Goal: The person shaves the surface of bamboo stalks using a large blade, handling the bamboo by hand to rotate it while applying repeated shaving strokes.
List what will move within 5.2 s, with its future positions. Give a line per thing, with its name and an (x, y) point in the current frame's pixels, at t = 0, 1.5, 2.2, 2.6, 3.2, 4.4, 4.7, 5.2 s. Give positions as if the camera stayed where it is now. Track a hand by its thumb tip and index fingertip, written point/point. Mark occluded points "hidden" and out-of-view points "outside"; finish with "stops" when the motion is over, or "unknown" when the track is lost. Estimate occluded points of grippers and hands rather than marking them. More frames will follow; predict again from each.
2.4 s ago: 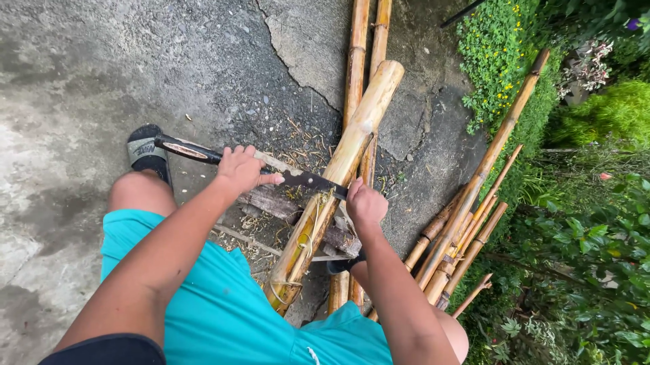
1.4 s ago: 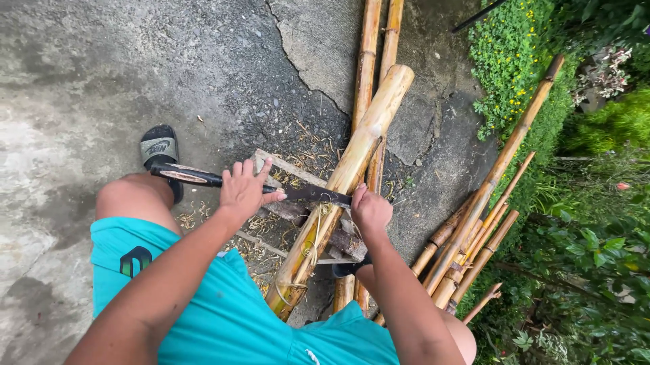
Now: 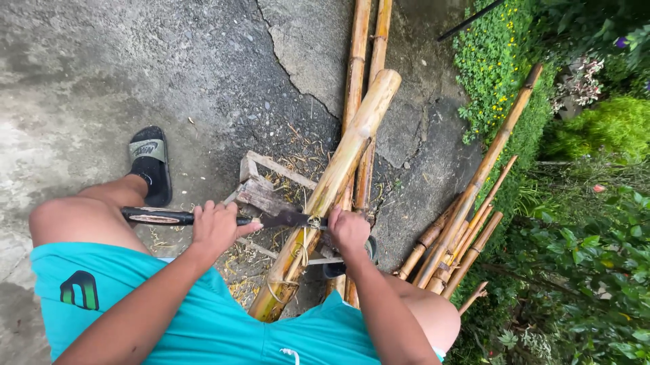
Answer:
long black-handled machete: (242, 220) (276, 197) (275, 163) (288, 204) (254, 222) (250, 213) (241, 224) (240, 222)
left hand: (260, 228)/(230, 215) (308, 213)/(269, 203) (290, 158)/(266, 168) (303, 205)/(273, 212) (267, 230)/(239, 227) (246, 200)/(229, 205) (240, 209)/(224, 214) (237, 207)/(223, 216)
right hand: (337, 203)/(339, 221) (400, 214)/(405, 217) (335, 192)/(355, 173) (388, 194)/(397, 185) (333, 206)/(343, 224) (339, 209)/(337, 225) (330, 223)/(329, 238) (331, 222)/(333, 234)

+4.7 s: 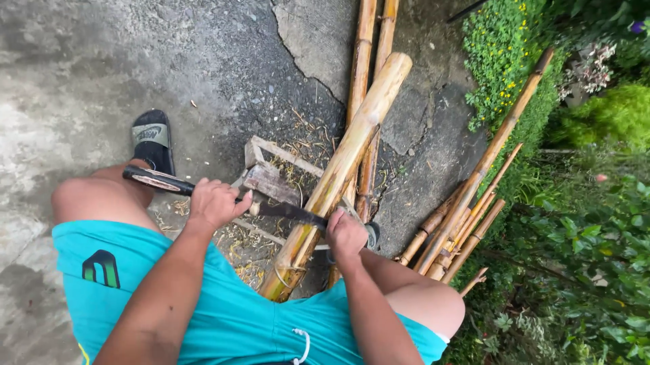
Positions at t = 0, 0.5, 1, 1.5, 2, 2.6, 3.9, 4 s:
right hand: (339, 208)/(336, 222) (338, 206)/(340, 219) (331, 210)/(332, 228) (334, 207)/(332, 223) (329, 219)/(326, 235) (329, 224)/(327, 242) (329, 228)/(328, 241) (320, 239)/(321, 252)

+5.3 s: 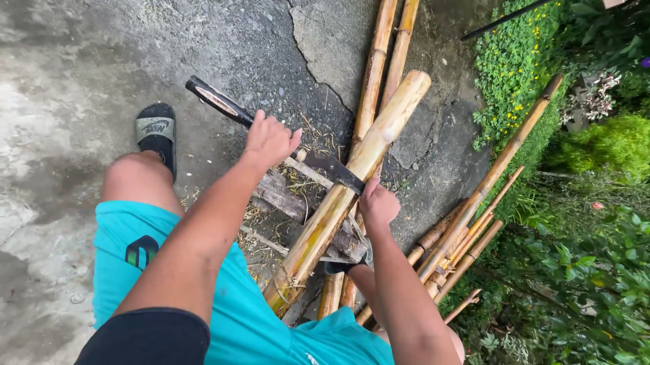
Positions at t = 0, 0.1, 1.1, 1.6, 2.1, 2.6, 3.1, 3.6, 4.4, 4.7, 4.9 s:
long black-handled machete: (295, 152) (291, 157) (281, 178) (280, 175) (280, 186) (324, 132) (324, 131) (325, 130) (301, 156) (303, 144) (299, 154)
left hand: (296, 134)/(276, 146) (293, 139)/(274, 151) (281, 160)/(266, 168) (277, 159)/(263, 166) (285, 169)/(267, 173) (342, 141)/(317, 132) (343, 137)/(321, 137) (344, 132)/(323, 133) (316, 162)/(298, 161) (320, 149)/(300, 149) (314, 164)/(295, 161)
right hand: (376, 177)/(370, 195) (372, 184)/(367, 204) (361, 206)/(355, 224) (362, 198)/(356, 217) (365, 205)/(358, 222) (407, 140)/(402, 161) (397, 147)/(392, 170) (398, 141)/(392, 165) (372, 176)/(367, 199) (377, 158)/(373, 181) (368, 178)/(363, 199)

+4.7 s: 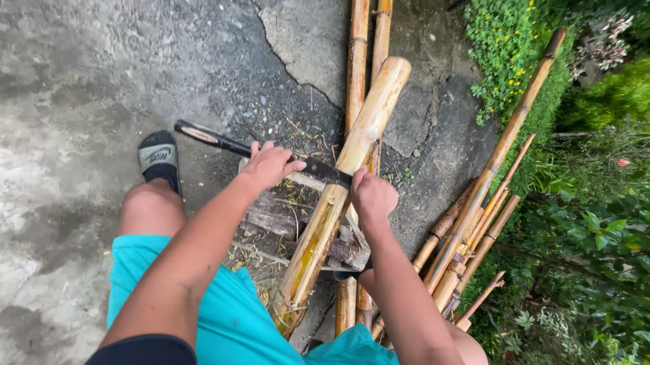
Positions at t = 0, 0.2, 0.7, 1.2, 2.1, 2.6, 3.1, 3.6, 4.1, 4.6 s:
long black-handled machete: (286, 162) (283, 173) (283, 173) (371, 154) (425, 122) (402, 121) (374, 157) (350, 135) (313, 152) (300, 160)
thick pale shaved bamboo stalk: (337, 194) (337, 194) (337, 194) (337, 194) (321, 182) (325, 178) (317, 204) (322, 185) (319, 188) (320, 196)
left hand: (304, 164)/(285, 166) (300, 181)/(282, 179) (300, 181)/(281, 177) (391, 174)/(369, 152) (305, 285)/(277, 263) (307, 279)/(278, 255) (306, 298)/(282, 273) (304, 285)/(283, 261) (301, 290)/(280, 268) (316, 248)/(297, 227)
right hand: (363, 166)/(363, 189) (356, 189)/(355, 210) (355, 193)/(354, 211) (405, 192)/(386, 212) (431, 185)/(404, 204) (418, 180)/(395, 200) (409, 191)/(394, 213) (395, 180)/(380, 206) (368, 186)/(357, 217) (357, 188)/(349, 211)

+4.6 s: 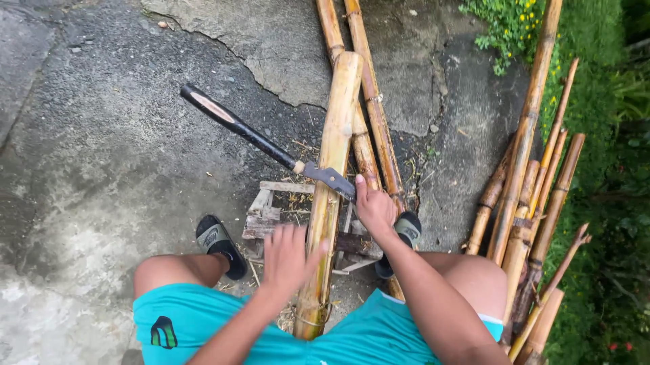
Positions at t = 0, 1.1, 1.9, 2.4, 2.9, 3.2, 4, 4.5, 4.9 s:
long black-handled machete: (299, 167) (270, 202) (274, 196) (271, 212) (271, 223) (277, 176) (287, 167) (280, 185) (277, 210)
left hand: (325, 245)/(305, 230) (300, 197)/(277, 199) (302, 186)/(282, 199) (301, 207)/(279, 213) (301, 216)/(279, 223) (306, 179)/(286, 186) (318, 163)/(297, 170) (314, 180)/(292, 188) (310, 203)/(287, 212)
right hand: (359, 178)/(363, 202) (345, 185)/(347, 201) (349, 184)/(350, 201) (348, 203)/(351, 219) (347, 222)/(351, 236) (354, 185)/(355, 200) (363, 166)/(364, 176) (359, 179)/(360, 193) (356, 204)/(359, 215)

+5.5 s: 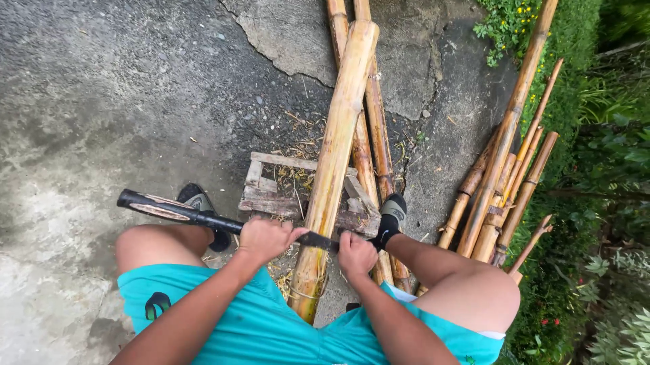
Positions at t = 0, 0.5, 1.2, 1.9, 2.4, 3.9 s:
long black-handled machete: (267, 233) (272, 220) (270, 250) (289, 175) (300, 167) (287, 218)
left hand: (306, 231)/(281, 236) (307, 222)/(282, 227) (305, 250)/(280, 253) (322, 176)/(304, 180) (330, 174)/(308, 181) (318, 234)/(304, 234)
right hand: (347, 232)/(349, 241) (352, 223)/(354, 233) (346, 250)/(350, 257) (364, 186)/(364, 194) (370, 181)/(369, 190) (356, 235)/(357, 245)

